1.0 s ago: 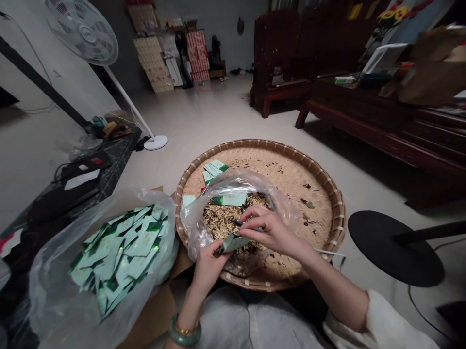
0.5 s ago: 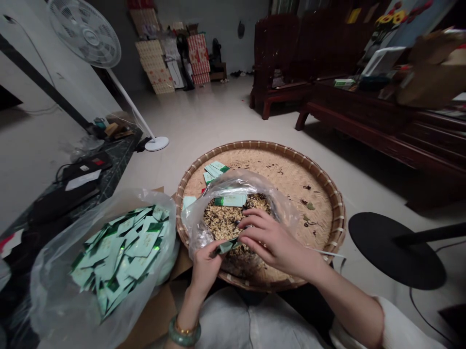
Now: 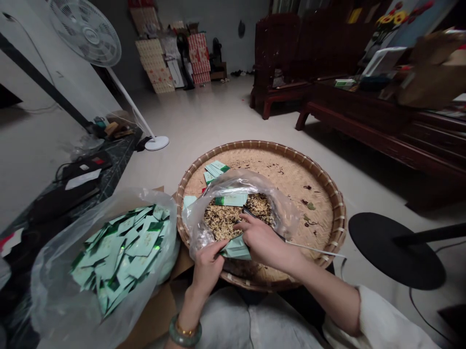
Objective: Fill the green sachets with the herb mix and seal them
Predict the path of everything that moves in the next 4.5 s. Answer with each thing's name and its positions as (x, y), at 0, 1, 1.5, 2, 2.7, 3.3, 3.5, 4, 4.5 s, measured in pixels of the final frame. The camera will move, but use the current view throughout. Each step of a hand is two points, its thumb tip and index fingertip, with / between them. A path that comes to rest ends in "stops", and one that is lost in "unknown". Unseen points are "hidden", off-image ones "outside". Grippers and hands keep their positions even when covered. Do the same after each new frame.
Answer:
left hand: (217, 255)/(230, 241) (227, 249)/(231, 241) (226, 249)/(230, 242) (225, 249)/(230, 242) (236, 258)/(235, 243) (229, 237)/(233, 239) (230, 239)/(234, 243) (233, 238)/(233, 242) (236, 240)/(237, 241)
right hand: (247, 247)/(243, 249) (245, 239)/(242, 242) (242, 236)/(243, 239) (242, 233)/(245, 239) (236, 228)/(239, 232) (234, 235)/(240, 233) (234, 237)/(239, 232) (234, 236)/(237, 233) (236, 232)/(240, 236)

